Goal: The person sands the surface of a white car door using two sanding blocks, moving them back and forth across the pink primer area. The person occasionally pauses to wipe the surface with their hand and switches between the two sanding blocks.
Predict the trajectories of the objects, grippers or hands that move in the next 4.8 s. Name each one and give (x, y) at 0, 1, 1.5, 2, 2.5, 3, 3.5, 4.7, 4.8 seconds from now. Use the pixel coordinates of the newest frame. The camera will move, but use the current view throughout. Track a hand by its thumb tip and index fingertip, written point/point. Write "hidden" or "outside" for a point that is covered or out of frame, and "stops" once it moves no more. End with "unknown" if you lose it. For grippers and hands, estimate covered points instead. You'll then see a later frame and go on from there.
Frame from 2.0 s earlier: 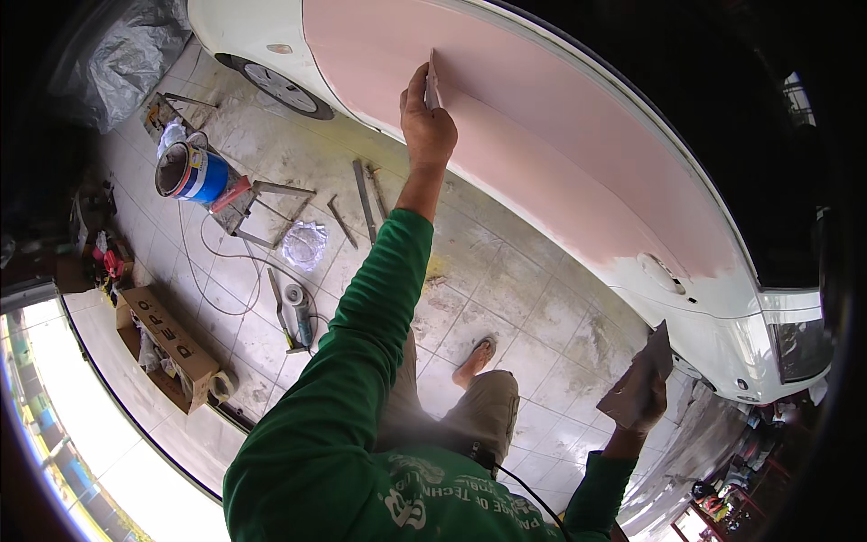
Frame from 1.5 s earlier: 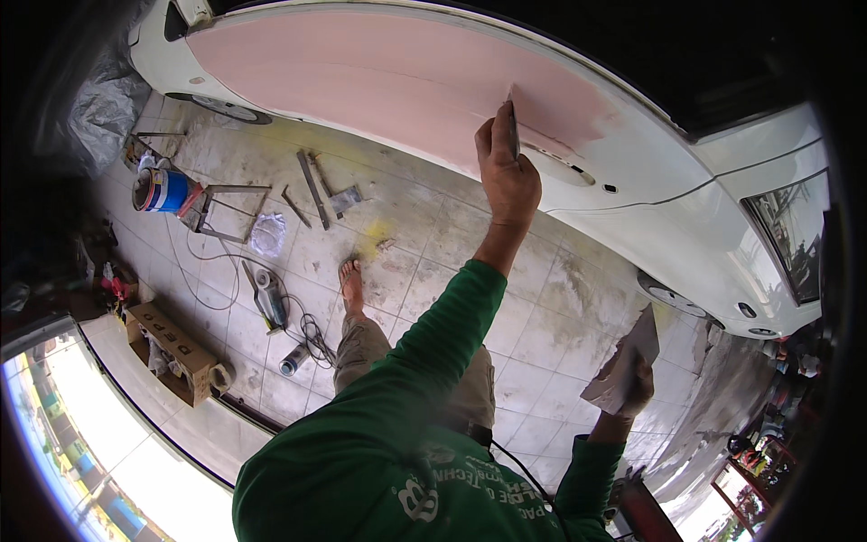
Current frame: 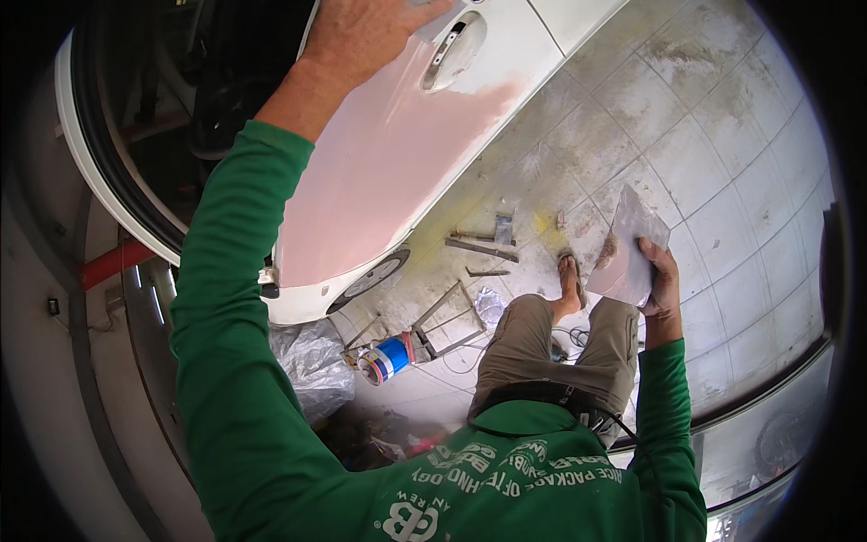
small metal filler spreader: (433, 19) (310, 234) (316, 309) (335, 297) (319, 267) (503, 303) outside (364, 290) (356, 274)
large metal filler spreader: (627, 251) (514, 294) (429, 309) (427, 305) (510, 316) (587, 313) (644, 311) (485, 298) (502, 298)
left hand: (419, 8)/outside (309, 246)/(329, 231) (313, 319)/(315, 303) (340, 299)/(335, 298) (326, 264)/(313, 266) (489, 305)/(512, 297) outside (350, 299)/(373, 280) (342, 283)/(364, 263)
right hand: (645, 242)/(631, 223) (523, 290)/(527, 274) (434, 303)/(431, 295) (418, 304)/(425, 282) (510, 313)/(512, 290) (605, 313)/(580, 274) (660, 316)/(651, 300) (496, 295)/(484, 271) (515, 294)/(504, 268)

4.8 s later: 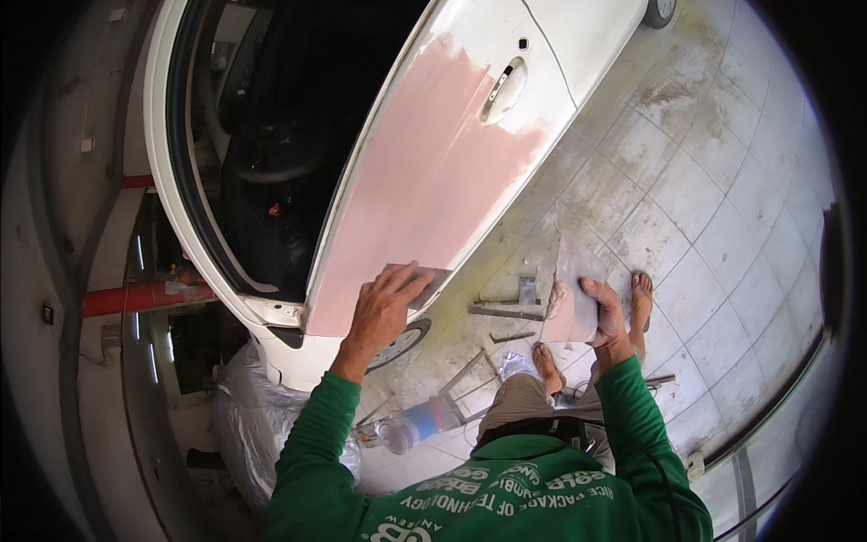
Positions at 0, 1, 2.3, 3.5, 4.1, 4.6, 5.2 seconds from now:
small metal filler spreader: (419, 285) (318, 328) (553, 281) (562, 261) (518, 278) (537, 246) (555, 238)
large metal filler spreader: (572, 293) (626, 279) (589, 216) (557, 214) (553, 240) (544, 197) (532, 171)
left hand: (402, 296)/(429, 271) (322, 333)/(325, 328) (546, 279)/(554, 278) (553, 275)/(555, 255) (525, 282)/(517, 271) (527, 259)/(540, 240) (547, 247)/(564, 231)
right hand: (586, 281)/(568, 266) (646, 264)/(632, 255) (596, 197)/(583, 204) (552, 197)/(545, 201) (552, 229)/(542, 230) (546, 177)/(535, 182) (545, 159)/(523, 155)

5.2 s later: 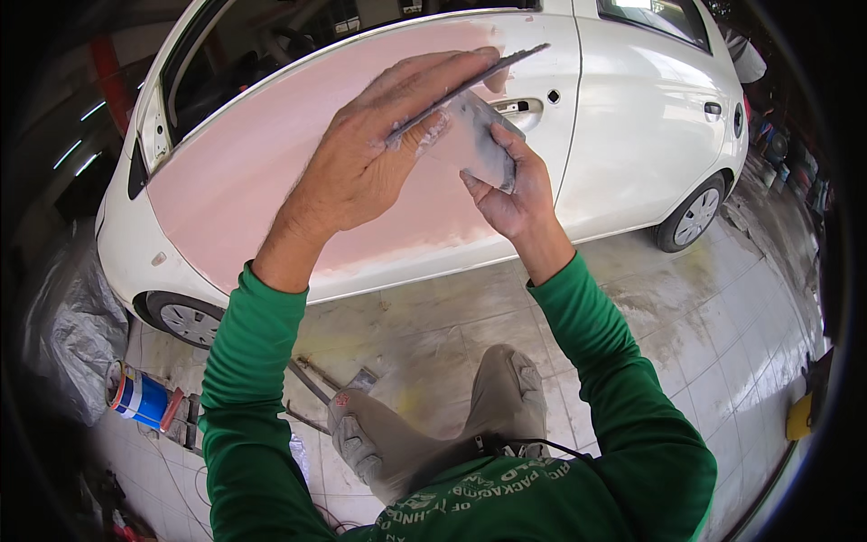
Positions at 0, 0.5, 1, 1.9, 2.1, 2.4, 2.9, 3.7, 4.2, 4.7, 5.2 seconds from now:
small metal filler spreader: (467, 89) (315, 216) (427, 137) (529, 190) (497, 291) (436, 314) (358, 343) (220, 302) (228, 322) (208, 278) (206, 261)
large metal filler spreader: (477, 138) (534, 247) (581, 309) (577, 309) (528, 275) (475, 263) (401, 232) (323, 310) (262, 288) (382, 299) (400, 294)
left hand: (443, 123)/(491, 71) (308, 213)/(319, 197) (439, 159)/(426, 129) (527, 214)/(526, 176) (487, 317)/(500, 283) (408, 339)/(426, 301) (345, 347)/(346, 324) (224, 307)/(219, 285) (235, 342)/(228, 315) (208, 297)/(201, 273) (206, 280)/(200, 259)
right hand: (502, 128)/(480, 116) (548, 236)/(521, 227) (594, 305)/(582, 293) (588, 302)/(573, 292) (546, 271)/(526, 261) (491, 245)/(474, 236) (404, 203)/(397, 206) (321, 290)/(321, 291) (254, 273)/(270, 281) (385, 267)/(388, 273) (408, 265)/(400, 270)

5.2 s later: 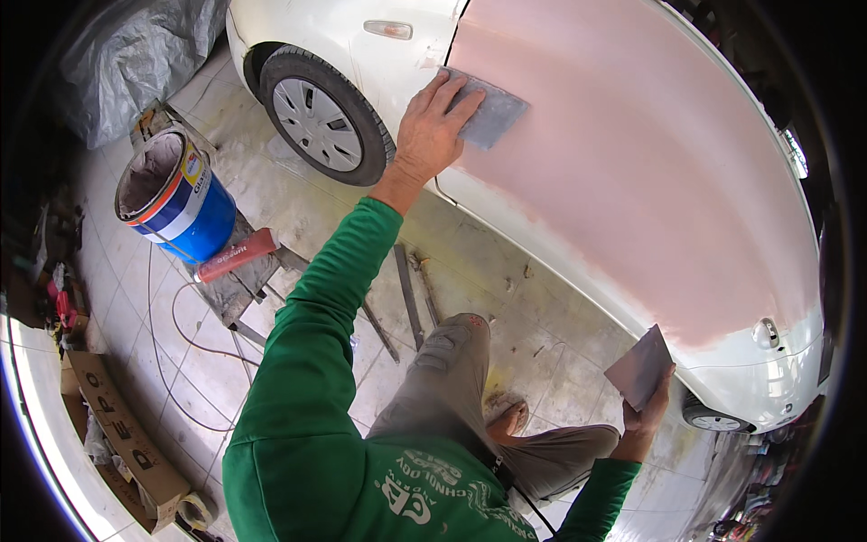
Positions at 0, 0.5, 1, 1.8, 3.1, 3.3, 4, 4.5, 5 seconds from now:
small metal filler spreader: (484, 108) (493, 95) (469, 164) (495, 101) (528, 266) (486, 301) (490, 93) (455, 190) (537, 301)
large metal filler spreader: (639, 367) (632, 370) (630, 382) (620, 375) (540, 305) (580, 301) (600, 341) (603, 351) (569, 303)
left hand: (454, 125)/(481, 98) (454, 110)/(488, 82) (447, 168)/(470, 150) (454, 113)/(494, 85) (520, 287)/(540, 249) (455, 297)/(493, 287) (461, 106)/(492, 77) (440, 199)/(461, 176) (517, 302)/(550, 281)
right hand: (672, 366)/(654, 349) (665, 366)/(648, 352) (662, 377)/(644, 366) (653, 372)/(634, 357) (567, 300)/(554, 291) (594, 304)/(581, 283) (618, 342)/(607, 328) (623, 350)/(609, 336) (588, 309)/(575, 292)

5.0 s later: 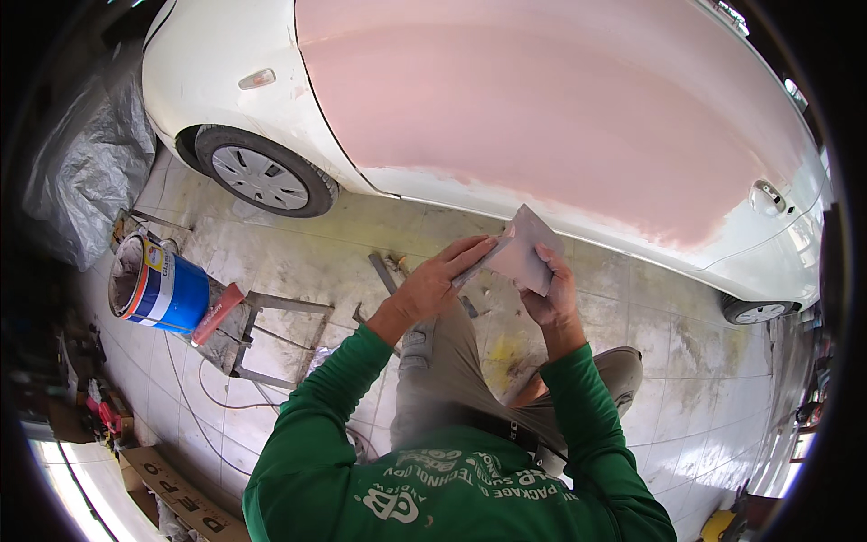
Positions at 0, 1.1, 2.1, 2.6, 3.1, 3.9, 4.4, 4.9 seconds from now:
small metal filler spreader: (480, 260) (405, 193) (393, 196) (469, 172) (549, 205) (541, 187) (616, 265) (543, 275)
large metal filler spreader: (524, 249) (615, 289) (642, 364) (619, 380) (618, 357) (614, 348) (614, 337) (611, 314)
left hand: (461, 269)/(484, 236) (411, 197)/(404, 189) (405, 202)/(401, 193) (487, 190)/(459, 167) (553, 222)/(532, 193) (545, 203)/(527, 177) (617, 280)/(621, 249) (541, 292)/(564, 271)
right hand: (545, 248)/(528, 236) (643, 278)/(624, 273) (668, 361)/(652, 353) (643, 372)/(627, 367) (638, 347)/(621, 342) (635, 342)/(618, 337) (634, 333)/(621, 328) (628, 306)/(608, 305)

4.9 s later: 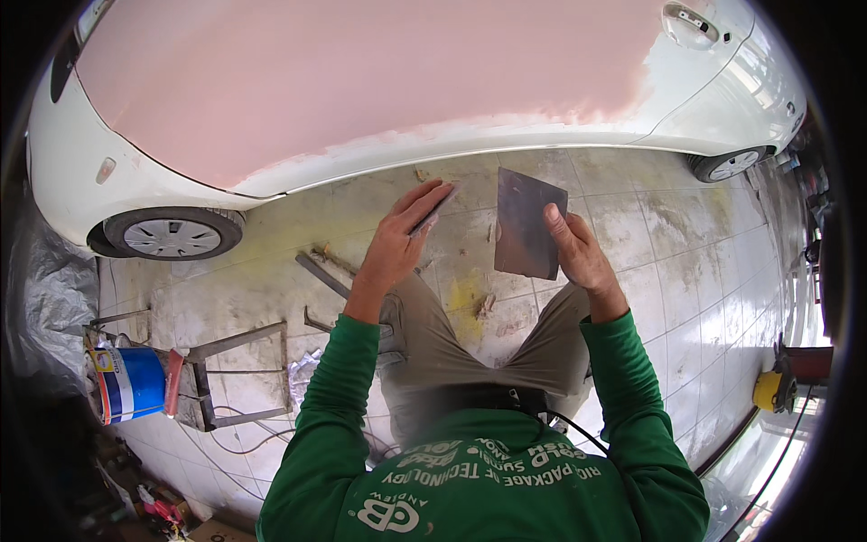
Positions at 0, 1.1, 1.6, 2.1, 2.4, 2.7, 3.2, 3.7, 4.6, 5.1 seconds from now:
small metal filler spreader: (432, 211) (449, 252) (347, 164) (518, 102) (490, 136) (331, 178) (484, 97) (390, 163) (500, 101) (536, 141)
large metal filler spreader: (530, 225) (606, 172) (702, 31) (676, 23) (676, 25) (677, 25) (677, 37) (685, 40) (688, 39) (664, 116)
left hand: (439, 230)/(454, 196) (445, 253)/(459, 239) (337, 165)/(341, 154) (537, 108)/(499, 95) (507, 142)/(482, 136) (329, 171)/(324, 175) (503, 109)/(469, 92) (397, 162)/(391, 161) (518, 115)/(483, 98) (534, 147)/(518, 125)
right hand: (545, 208)/(525, 214) (623, 164)/(600, 167) (718, 27)/(702, 20) (702, 19)/(675, 7) (702, 21)/(677, 9) (700, 20)/(672, 8) (698, 29)/(672, 18) (704, 35)/(681, 24) (704, 35)/(683, 23) (683, 110)/(661, 101)

